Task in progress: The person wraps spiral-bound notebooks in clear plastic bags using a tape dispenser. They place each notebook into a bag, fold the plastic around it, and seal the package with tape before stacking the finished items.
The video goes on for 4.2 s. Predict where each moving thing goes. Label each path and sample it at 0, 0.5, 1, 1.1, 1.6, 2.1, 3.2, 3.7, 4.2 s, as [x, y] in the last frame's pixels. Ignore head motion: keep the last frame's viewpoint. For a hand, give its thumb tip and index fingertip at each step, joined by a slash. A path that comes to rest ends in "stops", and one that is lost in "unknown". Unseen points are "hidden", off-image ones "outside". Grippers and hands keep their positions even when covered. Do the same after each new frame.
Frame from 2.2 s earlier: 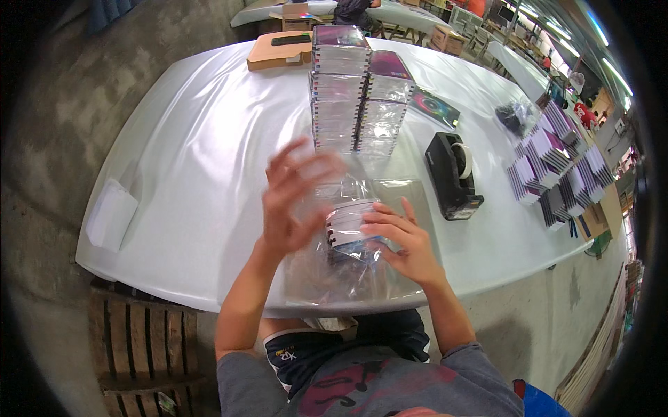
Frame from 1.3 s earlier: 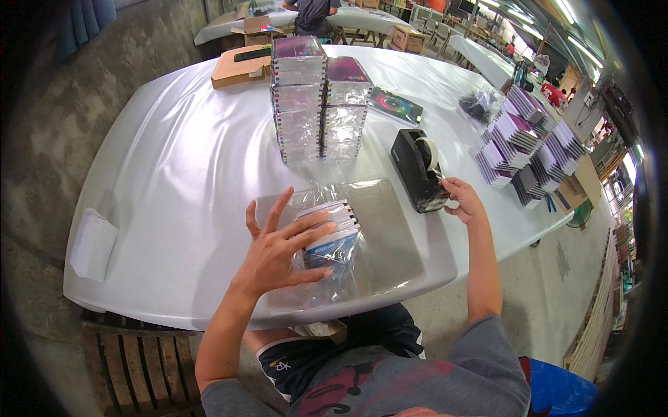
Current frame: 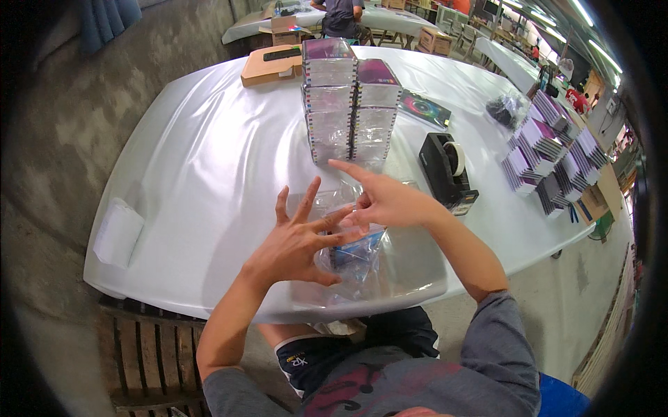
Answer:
piece of clear tape: hidden hidden hidden hidden hidden hidden [472, 201] [461, 212] [351, 234]
left hand: [336, 283]/[361, 235] [346, 256]/[360, 238] [355, 232]/[334, 205] [352, 225]/[333, 205] [344, 214]/[338, 196] [347, 247]/[353, 224] [346, 244]/[353, 227] [346, 249]/[354, 225] [347, 248]/[343, 212]
right hand: [351, 224]/[332, 164] [395, 234]/[370, 196] [365, 228]/[363, 218] [360, 220]/[359, 206] [354, 213]/[356, 209] [393, 249]/[376, 245] [483, 201]/[474, 202] [463, 211]/[455, 217] [356, 226]/[344, 246]

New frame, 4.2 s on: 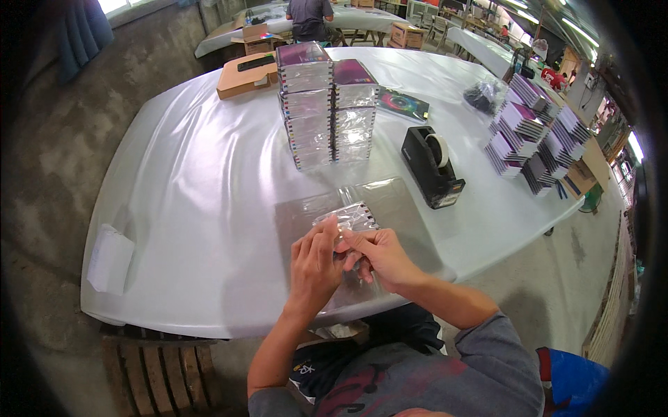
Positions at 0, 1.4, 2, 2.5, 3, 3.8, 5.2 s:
plastic-wrapped bundle of spiral notebooks: [349, 227] [347, 252] [343, 245] [341, 248] [348, 245] [347, 251] [347, 251]
left hand: [341, 251]/[333, 216] [345, 278]/[319, 237] [315, 284]/[274, 239] [336, 299]/[315, 254] [335, 288]/[349, 250] [328, 283]/[347, 248] [321, 289]/[352, 250]
right hand: [347, 229]/[338, 250] [358, 280]/[342, 226] [416, 232]/[411, 192] [372, 285]/[354, 250] [388, 278]/[363, 255] [357, 230]/[339, 222] [457, 190]/[454, 192]

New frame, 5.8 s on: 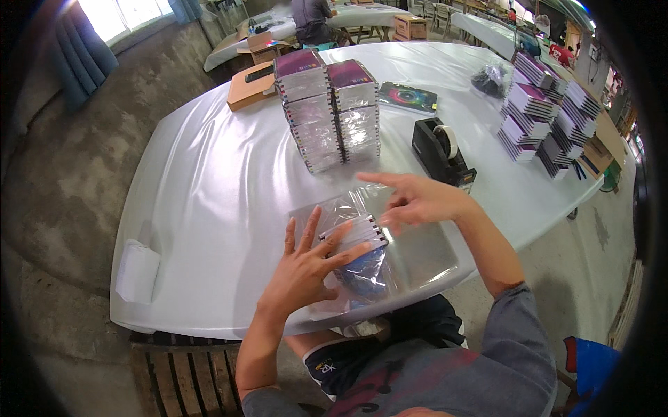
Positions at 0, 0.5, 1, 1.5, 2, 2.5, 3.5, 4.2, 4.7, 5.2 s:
plastic-wrapped bundle of spiral notebooks: [357, 249] [356, 247] [357, 246] [355, 242] [358, 246] [353, 247] [361, 240] [360, 241] [359, 241] [358, 236]
piece of clear tape: hidden hidden hidden hidden hidden hidden [461, 158] [470, 187] [433, 223] [350, 246]
left hand: [332, 292]/[366, 250] [334, 292]/[365, 248] [360, 258]/[357, 244] [350, 223]/[339, 208] [338, 231]/[338, 226] [349, 255]/[334, 214] [351, 260]/[354, 244] [349, 261]/[353, 243] [349, 262]/[355, 241] [344, 262]/[341, 226]
right hand: [383, 224]/[366, 176] [398, 242]/[355, 199] [366, 238]/[355, 212] [347, 239]/[358, 176] [350, 230]/[345, 214] [364, 240]/[356, 230] [465, 158]/[462, 166] [473, 190]/[470, 185] [441, 217]/[435, 221] [357, 243]/[347, 259]

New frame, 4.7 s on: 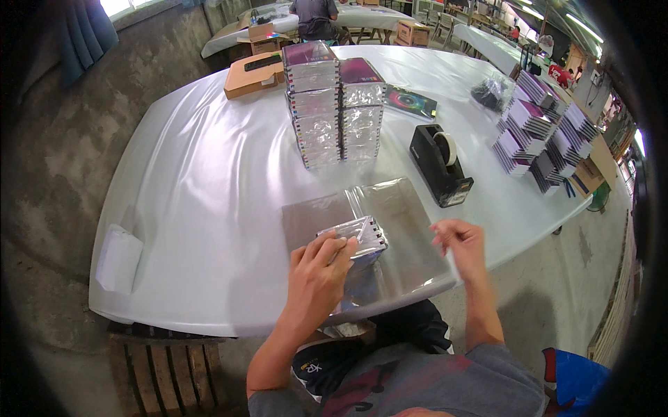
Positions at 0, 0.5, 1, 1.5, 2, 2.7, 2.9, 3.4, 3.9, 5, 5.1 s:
plastic-wrapped bundle of spiral notebooks: [357, 242] [357, 238] [359, 243] [352, 241] [420, 174] [363, 56] stops
stack of spiral notebooks with blue cover: [529, 120] [529, 120] [529, 120] [529, 120] [529, 120] [529, 120] [529, 120] [529, 120] [536, 119] [523, 106] [501, 129]
piece of clear tape: [431, 229] [349, 247] [350, 255] hidden hidden hidden hidden hidden hidden hidden hidden
left hand: [346, 264]/[354, 242] [341, 263]/[343, 225] [342, 272]/[350, 238] [352, 267]/[346, 220] [399, 252]/[405, 207] [324, 233]/[301, 209] [324, 231]/[301, 208] [315, 235]/[293, 210] [313, 238]/[291, 212] [310, 237]/[294, 209] [314, 239]/[293, 204]
right hand: [441, 224]/[433, 227] [356, 244]/[344, 260] [356, 254]/[349, 270] [365, 268]/[374, 278] [446, 180]/[431, 165] [381, 45]/[377, 53] [377, 45]/[369, 53] [422, 93]/[424, 79] [520, 141]/[525, 106] [520, 126]/[530, 104] [507, 144]/[526, 113]

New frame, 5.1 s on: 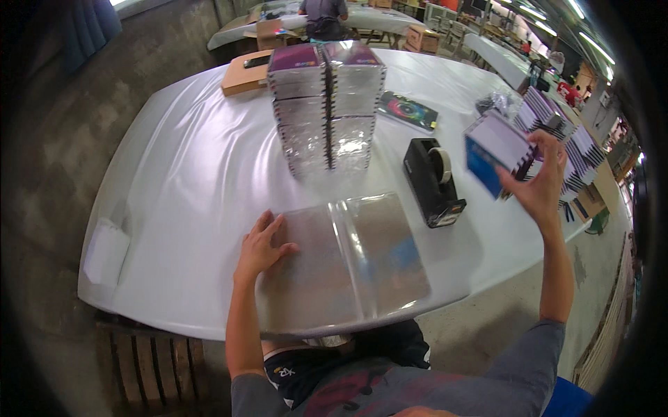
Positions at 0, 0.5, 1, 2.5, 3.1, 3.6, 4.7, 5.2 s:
stack of spiral notebooks with blue cover: [499, 152] [346, 270] [352, 273] [341, 255] [342, 255] [343, 256] [342, 250] [348, 247]
clear plastic wrapping sheet: [342, 263] [342, 263] [342, 263] [342, 263] [336, 264] [336, 265] [352, 257] [356, 258]
left hand: [295, 249]/[277, 212] [359, 298]/[312, 229] [372, 286]/[326, 250] [314, 282]/[289, 262] [293, 275]/[285, 245] [305, 295]/[288, 252] [343, 276]/[322, 221] [376, 289]/[328, 215]
right hand: [505, 168]/[529, 136] [366, 285]/[374, 220] [346, 294]/[362, 249] [339, 259]/[342, 251] [336, 260]/[341, 250] [335, 260]/[338, 249] [332, 259]/[338, 252] [340, 244]/[362, 223]

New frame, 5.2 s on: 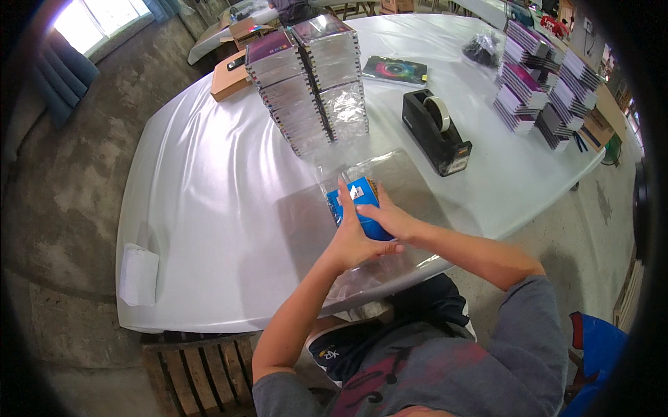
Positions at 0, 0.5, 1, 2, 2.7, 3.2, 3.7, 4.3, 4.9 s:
left hand: [398, 247]/[337, 185] [361, 288]/[357, 258] [352, 239]/[353, 216] [363, 243]/[355, 215] [359, 240]/[367, 199] [363, 242]/[362, 198] [368, 246]/[361, 205] [379, 243]/[358, 204] [377, 233]/[344, 189]

